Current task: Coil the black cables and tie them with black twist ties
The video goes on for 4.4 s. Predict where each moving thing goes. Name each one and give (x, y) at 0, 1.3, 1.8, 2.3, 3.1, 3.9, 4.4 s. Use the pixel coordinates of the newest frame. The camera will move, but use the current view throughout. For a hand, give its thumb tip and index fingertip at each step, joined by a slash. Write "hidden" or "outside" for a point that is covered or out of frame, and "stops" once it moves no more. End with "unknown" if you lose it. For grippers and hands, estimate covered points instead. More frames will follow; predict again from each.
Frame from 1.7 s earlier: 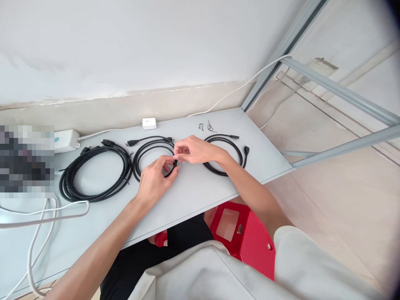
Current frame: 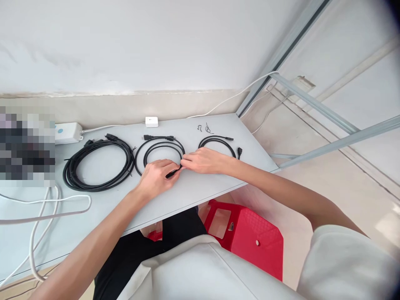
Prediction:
right hand: (185, 165)/(189, 166) (187, 162)/(182, 166) (179, 169)/(186, 173) (179, 170)/(176, 171) (187, 163)/(182, 167) (178, 170)/(183, 174) (183, 170)/(187, 170)

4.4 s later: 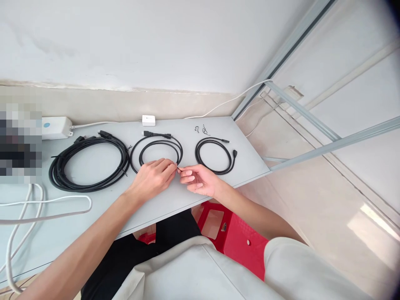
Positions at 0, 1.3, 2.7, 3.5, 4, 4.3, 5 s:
black coiled cable: (156, 154) (170, 166) (168, 166) (167, 160) (167, 160) (166, 159) (168, 162)
black twist tie: (179, 169) (191, 172) stops
black twist tie: (197, 129) (191, 127) (156, 139) stops
left hand: (171, 169)/(174, 171) (159, 157)/(153, 143) (154, 144)/(152, 143) (147, 141)/(147, 139) (149, 142)/(148, 140) (152, 142)/(152, 141) (154, 140)/(151, 143)
right hand: (181, 170)/(185, 170) (192, 126)/(192, 125) (157, 143)/(154, 141) (154, 148)/(153, 144) (153, 148)/(152, 144) (154, 147)/(153, 142) (155, 149)/(153, 146)

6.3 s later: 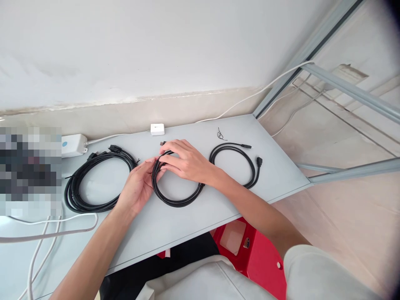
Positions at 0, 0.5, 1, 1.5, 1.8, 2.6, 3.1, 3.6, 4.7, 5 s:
black coiled cable: (178, 179) (179, 178) (180, 178) (179, 178) (179, 176) (179, 181) (178, 185) (178, 187) stops
right hand: (165, 164)/(160, 164) (165, 162)/(161, 161) (167, 161)/(160, 163) (167, 159)/(168, 165) (168, 157)/(169, 162) (167, 160)/(170, 165) (166, 164)/(169, 169) (166, 166)/(164, 166) stops

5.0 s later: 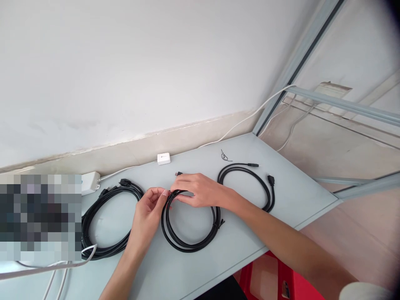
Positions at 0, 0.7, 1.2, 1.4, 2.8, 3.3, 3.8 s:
black twist tie: (169, 193) (169, 190) (170, 190) (168, 195) (168, 202) stops
right hand: (176, 196)/(171, 195) (177, 192)/(171, 192) (176, 193)/(172, 193) (174, 200)/(168, 186) unknown

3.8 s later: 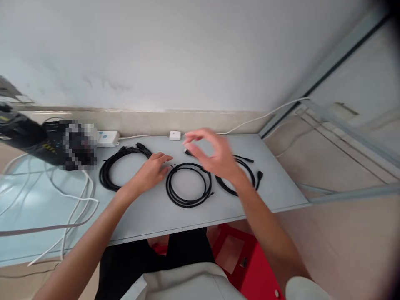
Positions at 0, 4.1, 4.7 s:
black twist tie: (173, 167) (173, 167) (181, 167)
left hand: (171, 165)/(174, 158) (160, 144)/(173, 139) (179, 167)/(179, 171)

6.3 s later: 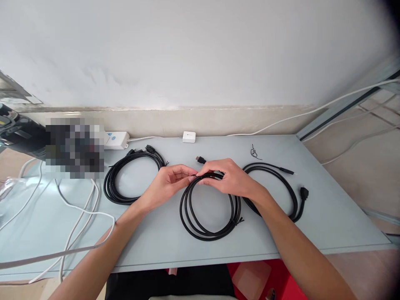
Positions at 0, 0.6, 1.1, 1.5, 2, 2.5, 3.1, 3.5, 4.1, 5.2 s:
black coiled cable: (210, 205) (210, 204) (214, 204) (214, 204) (214, 205) (213, 202) (212, 202) (212, 203) (211, 204) (193, 197)
black twist tie: (196, 177) (196, 176) (194, 178) (195, 177) (197, 177) (196, 174) (195, 174) (194, 176) (189, 177) (172, 171)
left hand: (197, 178)/(199, 177) (194, 177)/(195, 180) (192, 179)/(191, 183) (193, 179)/(194, 183) (197, 176)/(190, 189) (190, 172)/(194, 165) (188, 177)/(196, 178) (187, 176)/(191, 181) (188, 173)/(181, 187) (188, 172)/(184, 160)
right hand: (200, 182)/(198, 181) (200, 180)/(199, 179) (201, 179)/(197, 181) (201, 179)/(198, 181) (202, 179)/(199, 182) (202, 178)/(201, 178) (200, 179)/(198, 178) (200, 179)/(196, 179) (202, 176)/(193, 183) (208, 182)/(220, 181)

